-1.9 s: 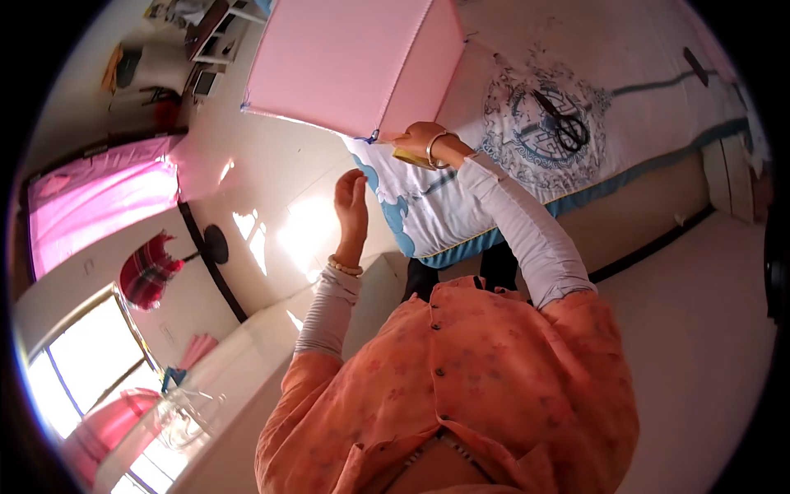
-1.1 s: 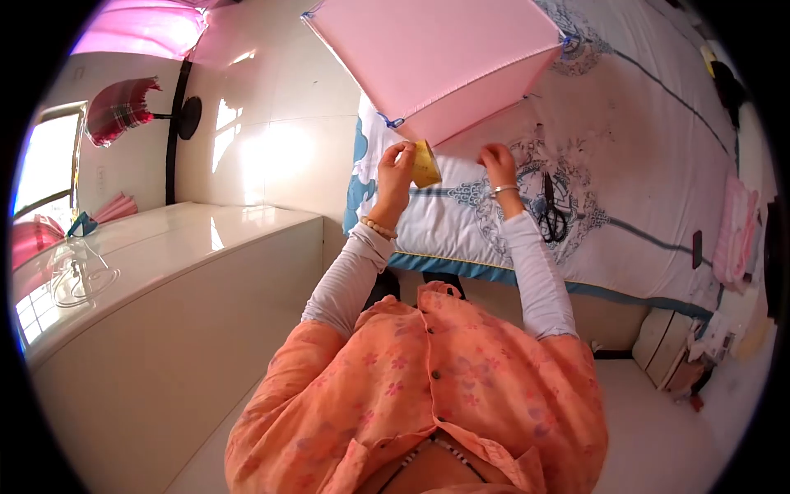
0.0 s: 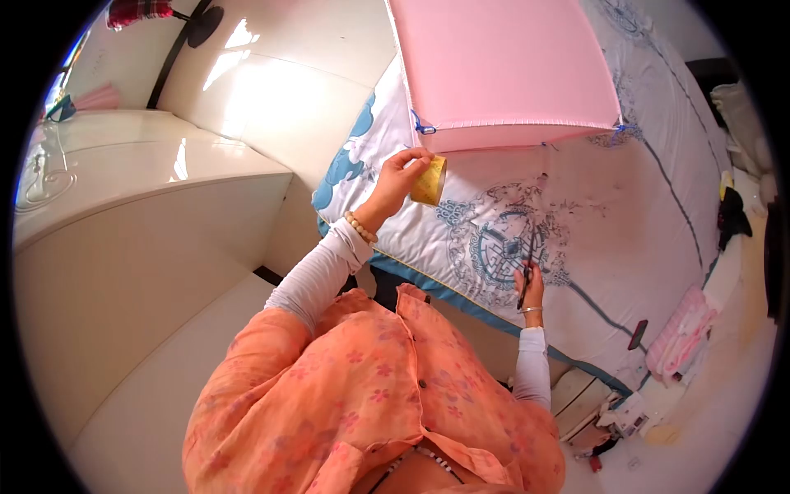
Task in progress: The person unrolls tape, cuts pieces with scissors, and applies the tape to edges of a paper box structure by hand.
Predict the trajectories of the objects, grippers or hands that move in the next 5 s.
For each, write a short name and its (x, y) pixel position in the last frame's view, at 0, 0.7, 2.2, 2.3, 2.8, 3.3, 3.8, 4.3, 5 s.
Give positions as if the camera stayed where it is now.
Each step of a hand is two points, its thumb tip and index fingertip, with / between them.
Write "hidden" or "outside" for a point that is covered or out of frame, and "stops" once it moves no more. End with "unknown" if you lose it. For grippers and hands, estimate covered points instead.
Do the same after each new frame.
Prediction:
yellowish tape roll: (428, 180) (426, 187) (350, 245) (349, 244) (345, 253) (313, 257) (263, 180) (244, 143) (248, 33)
black scissors: (528, 266) (488, 174) (493, 217) stops
left hand: (424, 158)/(430, 155) (429, 162)/(433, 163) (355, 227)/(355, 229) (352, 228)/(353, 229) (347, 236)/(348, 237) (316, 239)/(315, 241) (271, 162)/(274, 163) (252, 125)/(258, 126) (258, 22)/(259, 23)
right hand: (514, 271)/(523, 262) (477, 204)/(481, 165) (412, 142)/(400, 145) (417, 145)/(404, 147) (440, 130)/(428, 133) (442, 127)/(433, 128) (421, 159)/(418, 153) (396, 66)/(411, 43) (390, 5)/outside

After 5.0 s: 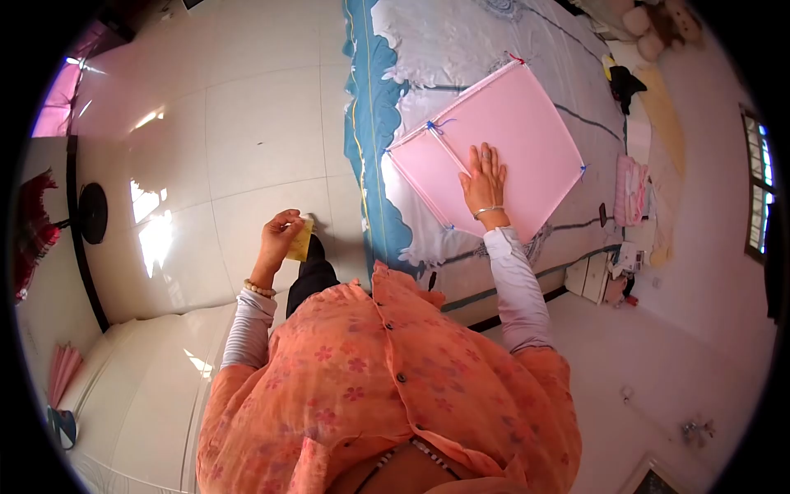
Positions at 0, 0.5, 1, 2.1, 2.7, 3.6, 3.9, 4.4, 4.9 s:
pink paper box: (491, 151) (491, 151) (489, 150) (485, 141) (502, 152) (536, 141) (524, 147) (510, 127) (524, 112)
yellowish tape roll: (300, 240) (307, 211) (340, 166) (392, 142) (404, 135) (546, 63) (540, 67) (511, 48) (513, 40)
left hand: (299, 221)/(301, 222) (310, 192)/(311, 191) (342, 157)/(344, 155) (410, 156)/(407, 160) (411, 147)/(406, 149) (566, 47)/(563, 50) (560, 53)/(555, 57) (527, 36)/(526, 42) (528, 31)/(527, 35)
right hand: (461, 174)/(474, 148) (437, 142)/(453, 115) (440, 137)/(459, 115) (439, 137)/(458, 117) (527, 212)/(549, 215) (629, 205)/(613, 184) (611, 197)/(597, 186) (585, 164)/(577, 158) (550, 171)/(545, 171)

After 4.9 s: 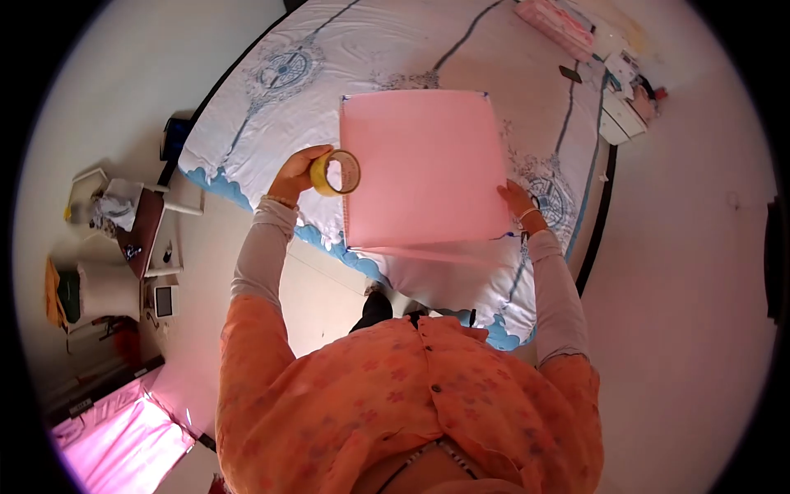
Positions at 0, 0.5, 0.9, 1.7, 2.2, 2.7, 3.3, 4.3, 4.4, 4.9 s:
yellowish tape roll: (334, 173) (337, 170) (399, 176) (448, 147) (526, 107) (521, 97) (519, 103) (519, 106) (520, 105) (519, 98)
left hand: (327, 147)/(332, 148) (321, 142)/(328, 136) (384, 156)/(387, 151) (308, 100)/(308, 103) (298, 95)/(300, 96) (323, 100)/(322, 106) (329, 107)/(330, 111) (354, 96)/(350, 100) (351, 100)/(348, 108) (348, 102)/(347, 108)
right hand: (497, 185)/(495, 181) (480, 192)/(481, 175) (399, 203)/(400, 191) (467, 165)/(452, 145) (540, 102)/(546, 106) (523, 81)/(535, 90) (521, 88)/(532, 97) (519, 93)/(528, 100) (518, 92)/(528, 100) (517, 85)/(529, 94)

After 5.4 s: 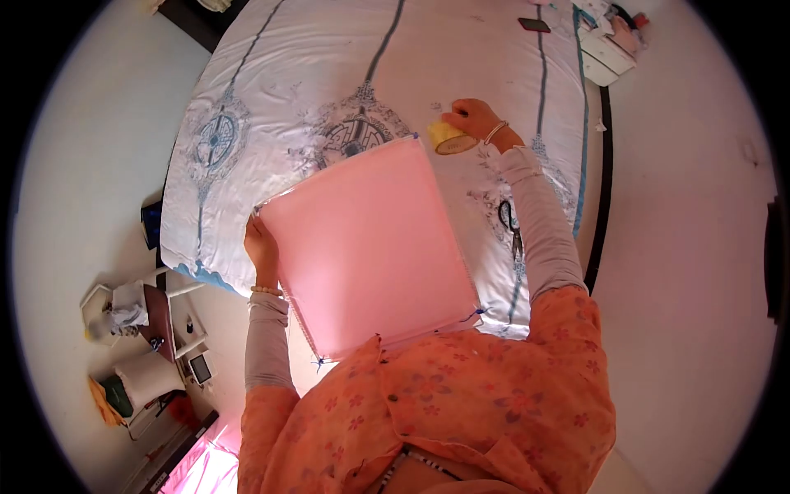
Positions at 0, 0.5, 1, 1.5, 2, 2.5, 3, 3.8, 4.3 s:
yellowish tape roll: (452, 136) (442, 142) (444, 141) (447, 140) (451, 144) (463, 145) (454, 157) stops
left hand: (256, 217)/(260, 213) (326, 208)/(314, 177) (351, 218)/(344, 179) (422, 189)/(424, 151) (431, 185)/(432, 146) (434, 184)/(435, 148) (439, 185)/(435, 147) (438, 184)/(434, 147) (345, 169)/(330, 137)
right hand: (442, 116)/(461, 120) (437, 123)/(453, 128) (439, 124)/(452, 131) (438, 124)/(450, 128) (444, 130)/(448, 132) (438, 128)/(441, 125) (434, 145)/(437, 143) (427, 145)/(428, 148) (489, 157)/(495, 145)

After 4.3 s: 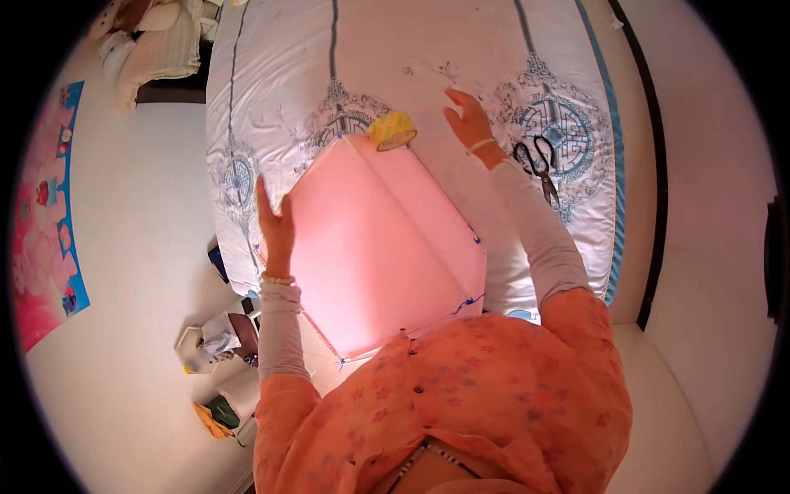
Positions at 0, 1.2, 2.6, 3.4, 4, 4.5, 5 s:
pink paper box: (373, 247) (357, 251) (371, 253) (351, 291) (353, 276) stops
yellowish tape roll: (391, 131) (391, 131) (391, 131) (391, 131) (365, 239) (366, 244) (354, 236)
left hand: (286, 197)/(261, 178) (252, 293)/(265, 290) (236, 325)/(223, 305) (218, 336)/(199, 308) (230, 333)/(221, 316) (242, 326)/(228, 318) (248, 315)/(229, 313)
right hand: (444, 110)/(447, 92) (470, 254)/(463, 252) (462, 300)/(465, 287) (373, 320)/(371, 292) (310, 322)/(307, 298) (297, 339)/(288, 317) (293, 334)/(296, 294)

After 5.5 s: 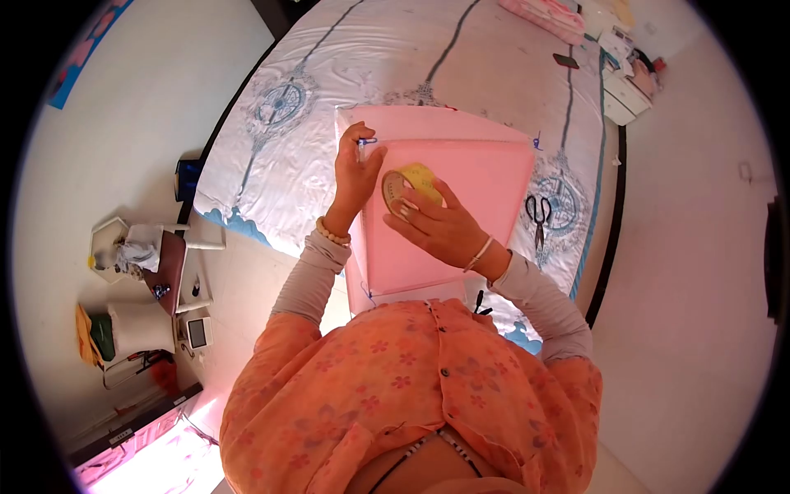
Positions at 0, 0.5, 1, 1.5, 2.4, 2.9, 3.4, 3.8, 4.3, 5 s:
yellowish tape roll: (411, 191) (413, 186) (436, 175) (455, 188) (563, 166) (580, 161) (576, 159) (566, 154) (546, 144) hidden
left hand: (382, 150)/(370, 134) (362, 160)/(356, 140) (356, 160)/(353, 141) (349, 159)/(346, 139) (355, 153)/(352, 137) (347, 162)/(342, 145) (344, 162)/(335, 146) (338, 166)/(330, 150) (341, 166)/(336, 153) (323, 174)/(332, 171)
right hand: (412, 229)/(397, 221) (430, 213)/(433, 199) (438, 203)/(456, 190) (471, 211)/(469, 187) (559, 186)/(560, 172) (569, 178)/(580, 170) (568, 157)/(574, 156) (554, 152)/(562, 154) (534, 143)/(542, 146) (505, 144)/(510, 146)

